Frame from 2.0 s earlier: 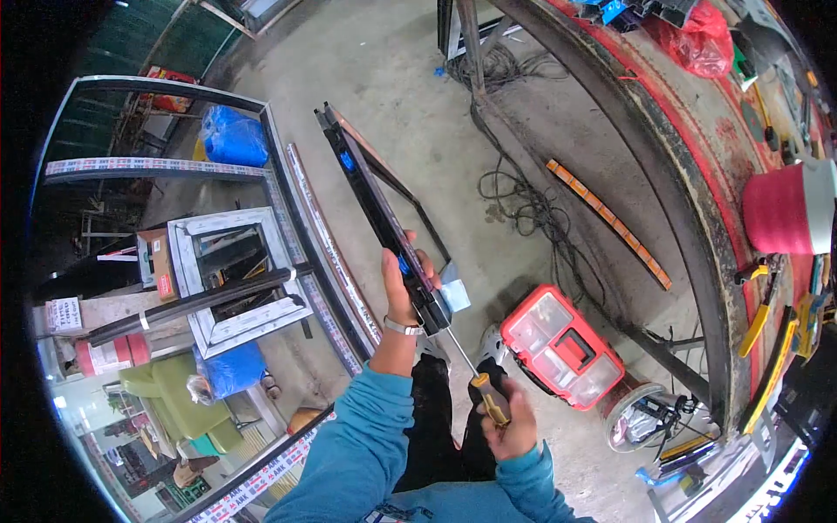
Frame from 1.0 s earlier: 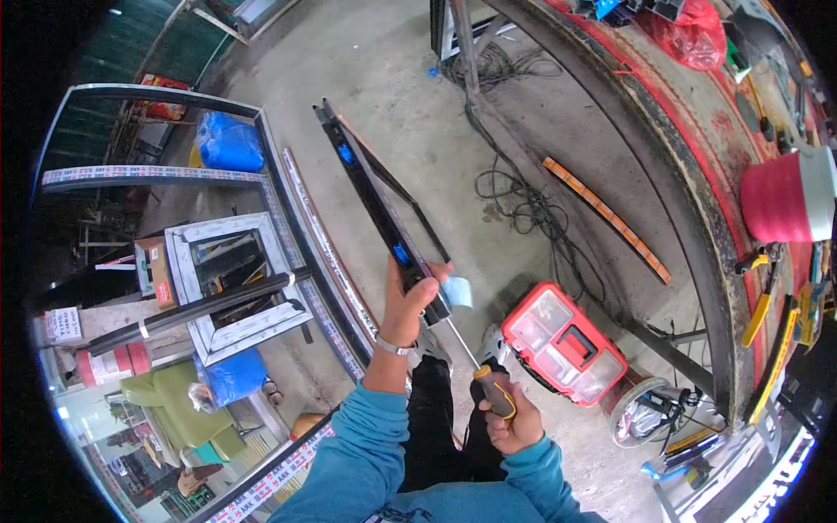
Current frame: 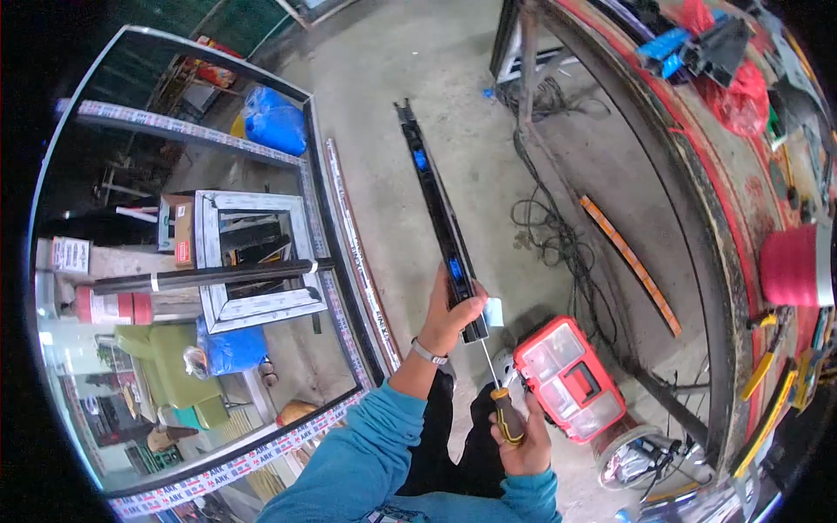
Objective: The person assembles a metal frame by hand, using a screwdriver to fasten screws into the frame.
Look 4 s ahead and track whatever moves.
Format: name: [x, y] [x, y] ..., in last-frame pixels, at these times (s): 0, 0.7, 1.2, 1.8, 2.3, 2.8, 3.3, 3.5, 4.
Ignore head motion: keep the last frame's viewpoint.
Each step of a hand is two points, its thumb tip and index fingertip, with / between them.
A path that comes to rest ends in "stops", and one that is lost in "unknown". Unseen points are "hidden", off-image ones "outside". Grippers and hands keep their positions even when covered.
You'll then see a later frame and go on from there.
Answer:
black metal window frame: [442, 220] [432, 233] [429, 231] [438, 216] [445, 196] [433, 195] [429, 186] [454, 193] [468, 196]
yellow and black screwdriver: [500, 392] [499, 405] [494, 406] [549, 418] [488, 322] [486, 333] [512, 318] [549, 294] [535, 232]
left hand: [480, 299]/[464, 261] [477, 334]/[452, 274] [468, 321]/[448, 270] [469, 292]/[455, 257] [466, 224]/[477, 240] [439, 213]/[461, 233] [425, 203]/[461, 230] [440, 193]/[474, 226] [435, 137]/[469, 155]
right hand: [521, 414]/[520, 395] [521, 427]/[519, 408] [500, 433]/[501, 412] [497, 429]/[512, 413] [464, 310]/[493, 290] [462, 326]/[489, 300] [475, 308]/[508, 291] [502, 284]/[535, 275] [505, 232]/[536, 226]

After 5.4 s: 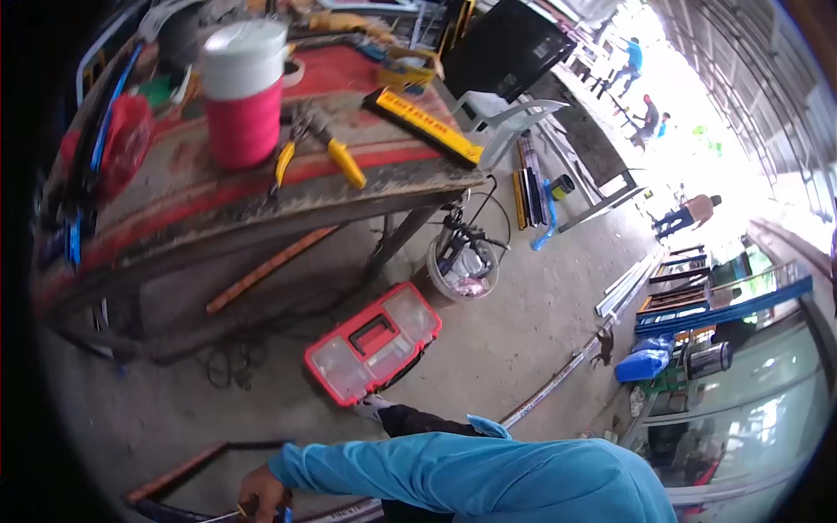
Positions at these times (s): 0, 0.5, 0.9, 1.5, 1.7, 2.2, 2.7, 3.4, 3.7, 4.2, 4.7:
black metal window frame: hidden [182, 488] [191, 493] [184, 510] [185, 511] [193, 519] [194, 522] outside outside outside outside
yellow and black screwdriver: hidden [207, 515] [222, 498] [221, 488] [221, 491] [233, 504] [218, 501] outside outside [204, 521] [194, 519]

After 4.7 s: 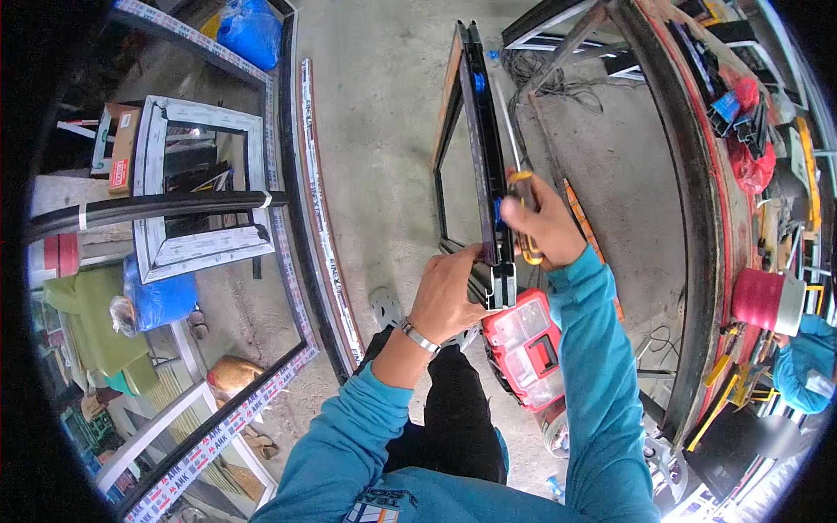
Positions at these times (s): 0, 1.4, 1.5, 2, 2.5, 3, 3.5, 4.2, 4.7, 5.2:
black metal window frame: [473, 154] [466, 160] [469, 161] [509, 158] hidden hidden hidden hidden hidden hidden
yellow and black screwdriver: [519, 177] [523, 165] [528, 168] [559, 150] [834, 210] hidden hidden hidden hidden hidden
left hand: [505, 306]/[480, 245] [482, 299]/[479, 256] [485, 299]/[482, 259] [487, 289]/[479, 227] unknown
right hand: [501, 202]/[503, 183] [510, 171]/[502, 171] [515, 173]/[506, 174] [537, 151]/[523, 159] unknown

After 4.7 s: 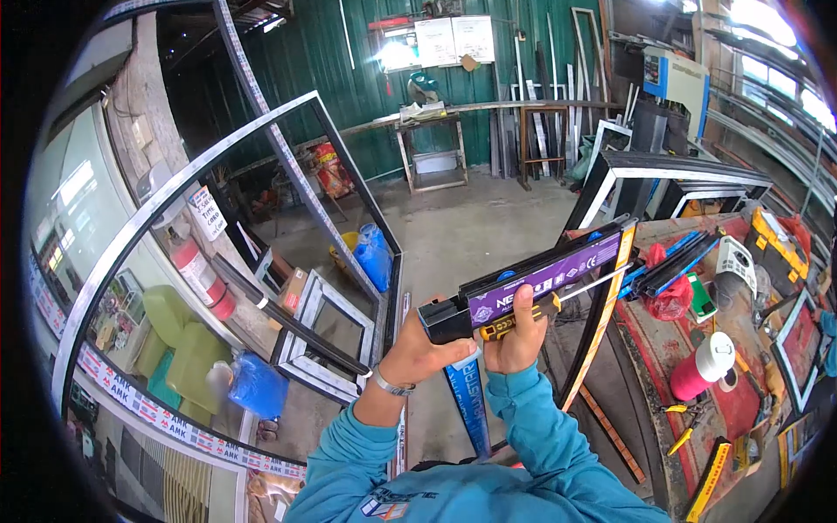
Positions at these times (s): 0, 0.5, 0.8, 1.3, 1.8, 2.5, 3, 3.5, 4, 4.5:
black metal window frame: [534, 303] [537, 305] [553, 311] [556, 316] [552, 330] [537, 340] [536, 357] [533, 410] [536, 446] [529, 450]
yellow and black screwdriver: [552, 302] [556, 303] [565, 307] [572, 332] [568, 337] [545, 337] [537, 370] [532, 429] [479, 505] [461, 498]
left hand: [477, 346]/[466, 322] [479, 337]/[472, 306] [487, 335]/[482, 303] [486, 357]/[480, 320] [487, 360]/[482, 331] [492, 355]/[507, 350] [505, 381]/[509, 378] [500, 442]/[506, 430] [509, 449]/[513, 445] [506, 449]/[510, 443]
right hand: [532, 285]/[519, 279] [535, 285]/[525, 278] [536, 292]/[534, 278] [542, 319]/[543, 298] [537, 324]/[538, 303] [527, 342]/[519, 342] [523, 374]/[523, 369] [519, 434]/[524, 429] [469, 510]/[487, 506] [451, 504]/[468, 500]

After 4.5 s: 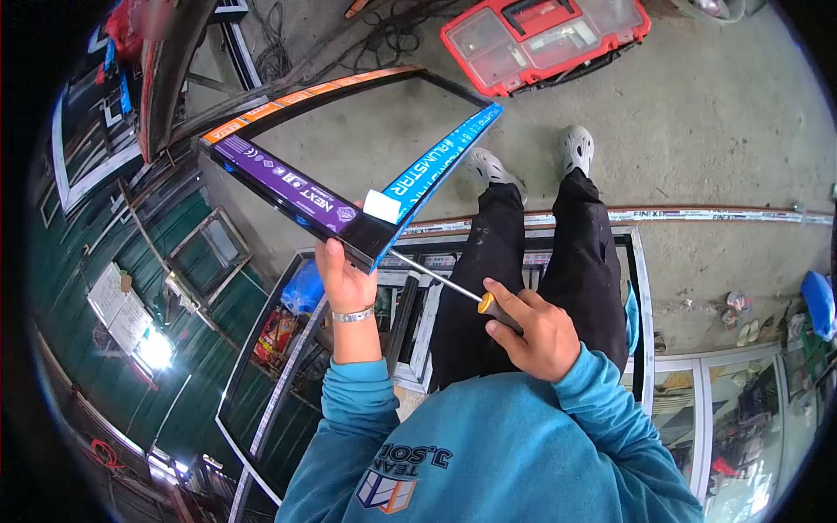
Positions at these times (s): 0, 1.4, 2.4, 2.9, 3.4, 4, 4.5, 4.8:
black metal window frame: [343, 157] [297, 176] [289, 168] [281, 171] [266, 175] [276, 177] [278, 163] [276, 162]
yellow and black screwdriver: [484, 302] [474, 293] [479, 292] [475, 293] [481, 293] [489, 292] stops
left hand: [329, 244]/[336, 208] [335, 246]/[334, 210] [334, 246]/[332, 207] [331, 247]/[328, 205] [263, 203]/[296, 175] [274, 214]/[298, 177] [274, 206]/[298, 167] [277, 203]/[296, 161]
right hand: [497, 327]/[492, 283] [498, 327]/[497, 318] [515, 323]/[530, 281] [518, 311]/[515, 281] [502, 327]/[502, 316] [522, 310]/[525, 280] [544, 286]/[518, 284] [521, 313]/[514, 296]

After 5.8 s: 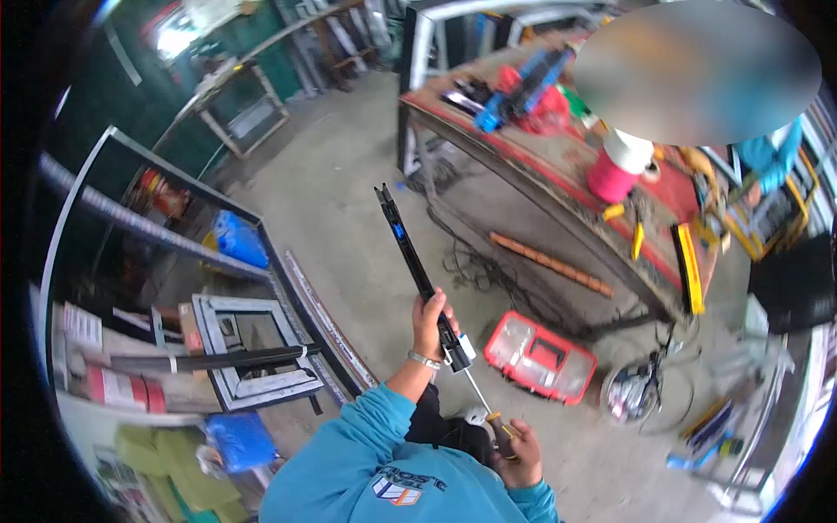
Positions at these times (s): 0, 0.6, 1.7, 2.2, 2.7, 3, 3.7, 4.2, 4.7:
black metal window frame: [418, 272] [293, 209] [396, 276] [323, 233] [260, 193] [238, 198] [199, 165] [196, 134] [198, 135]
yellow and black screwdriver: [493, 417] [413, 298] [413, 287] [420, 294] [328, 198] [307, 186] [259, 126] [228, 88] [227, 99]
left hand: [439, 294]/[438, 293] [314, 194]/[318, 204] [387, 188]/[386, 174] [481, 178]/[489, 186] [269, 181]/[278, 188] [248, 188]/[255, 194] [209, 155]/[213, 158] [196, 131]/[200, 133] [200, 131]/[203, 132]
right hand: [517, 436]/[510, 421] [446, 319]/[443, 307] [422, 288]/[430, 278] [411, 303]/[424, 275] [377, 211]/[356, 167] [329, 192]/[317, 169] [268, 111]/[267, 120] [237, 79]/[231, 80] [230, 91]/[227, 95]

